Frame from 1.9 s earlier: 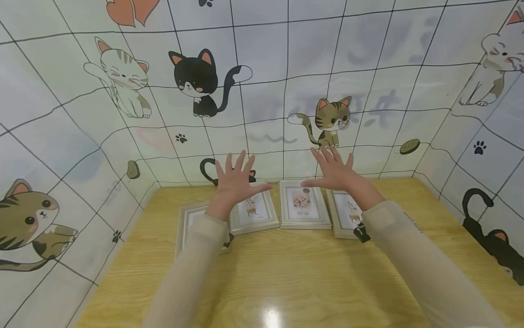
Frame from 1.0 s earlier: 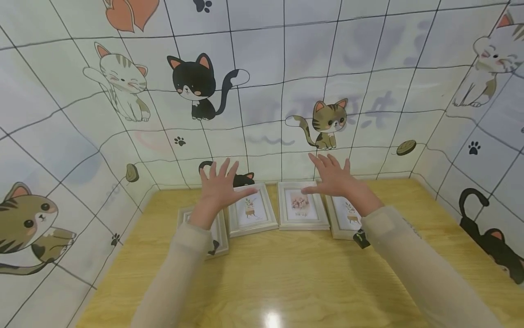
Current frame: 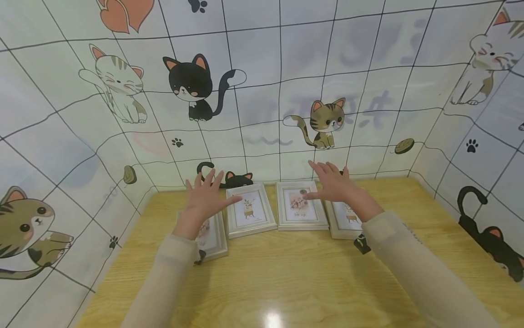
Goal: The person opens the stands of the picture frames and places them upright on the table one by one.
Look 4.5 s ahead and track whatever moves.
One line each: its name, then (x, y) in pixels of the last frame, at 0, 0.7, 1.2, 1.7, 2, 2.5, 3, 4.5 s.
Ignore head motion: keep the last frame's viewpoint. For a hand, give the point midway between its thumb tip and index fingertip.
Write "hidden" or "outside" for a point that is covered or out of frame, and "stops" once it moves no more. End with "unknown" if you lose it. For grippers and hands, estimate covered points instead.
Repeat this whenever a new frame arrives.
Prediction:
right hand: (310, 179) (306, 188) (294, 195) (278, 203) (270, 208) (254, 216) (241, 226) (230, 246)

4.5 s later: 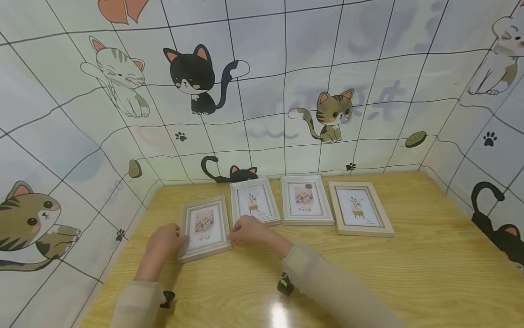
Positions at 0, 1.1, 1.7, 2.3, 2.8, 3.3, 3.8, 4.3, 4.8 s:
grey-beige picture frame with pink flower print: (204, 227) (204, 227) (196, 212) (194, 202) (197, 202) (198, 203) (199, 204) (202, 204) (205, 204)
left hand: (184, 237) (178, 235) (172, 223) (174, 210) (180, 204) (186, 201) (191, 201) (196, 199) (198, 197)
right hand: (233, 241) (230, 243) (224, 226) (224, 222) (224, 224) (223, 226) (222, 231) stops

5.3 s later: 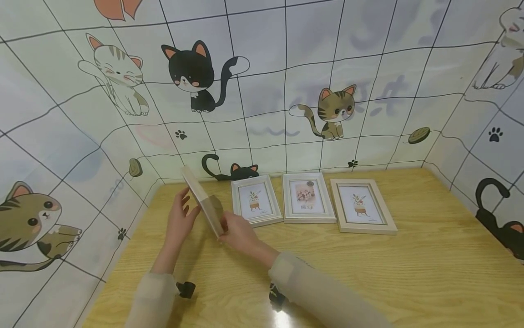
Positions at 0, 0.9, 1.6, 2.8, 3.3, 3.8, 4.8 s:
left hand: (197, 196) (198, 206) (204, 211) (199, 209) (198, 209) (196, 211) (201, 211)
right hand: (222, 233) (219, 233) (216, 234) (214, 231) (218, 212) (210, 205) (214, 202)

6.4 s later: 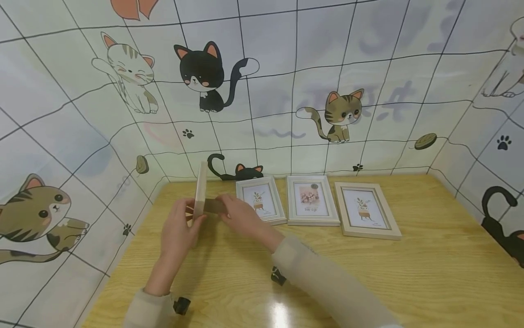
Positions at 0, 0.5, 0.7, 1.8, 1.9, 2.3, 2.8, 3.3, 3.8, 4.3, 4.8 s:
grey-beige picture frame with pink flower print: (201, 202) (200, 203) (199, 203) (199, 203) (199, 203) (200, 204) (200, 205) (195, 202) (195, 196) (187, 191) (183, 190)
left hand: (202, 210) (194, 203) (183, 191) (199, 189) (200, 189) (201, 191) (196, 194) (186, 197) (180, 199) (171, 199) (166, 200)
right hand: (220, 207) (217, 212) (213, 216) (204, 233) (203, 233) (203, 232) (207, 228) (215, 215) (221, 201) (215, 205) (207, 206)

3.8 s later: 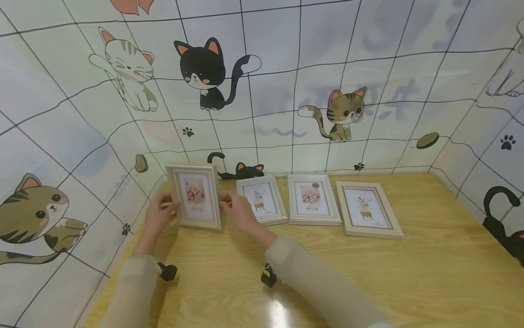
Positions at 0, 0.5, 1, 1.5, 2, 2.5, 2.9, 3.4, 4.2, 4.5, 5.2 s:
grey-beige picture frame with pink flower print: (195, 196) (187, 191) (183, 189) (183, 194) (180, 197) stops
left hand: (179, 198) (171, 198) (166, 200) (164, 202) (162, 207) (154, 192) (164, 176) (206, 171) (239, 192) (240, 199) (239, 207)
right hand: (222, 201) (216, 205) (208, 206) (206, 211) (204, 216) (221, 208) (237, 197) (256, 188) (274, 188) (278, 191) (283, 198)

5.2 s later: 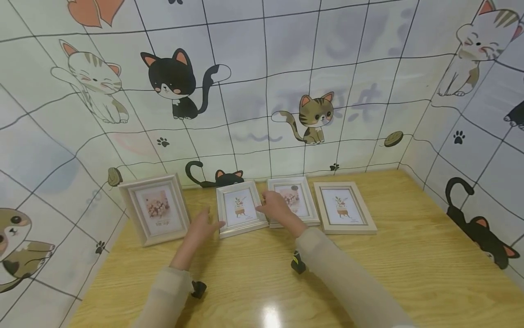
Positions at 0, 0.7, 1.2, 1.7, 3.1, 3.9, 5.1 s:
silver-white picture frame with potted plant print: (241, 209) (241, 209) (240, 208) (236, 205) (233, 195) (234, 195) (239, 200)
left hand: (218, 214) (222, 220) (221, 221) (219, 219) (215, 212) (217, 211) (228, 220)
right hand: (262, 202) (266, 209) (266, 211) (264, 210) (262, 196) (262, 192) (262, 191)

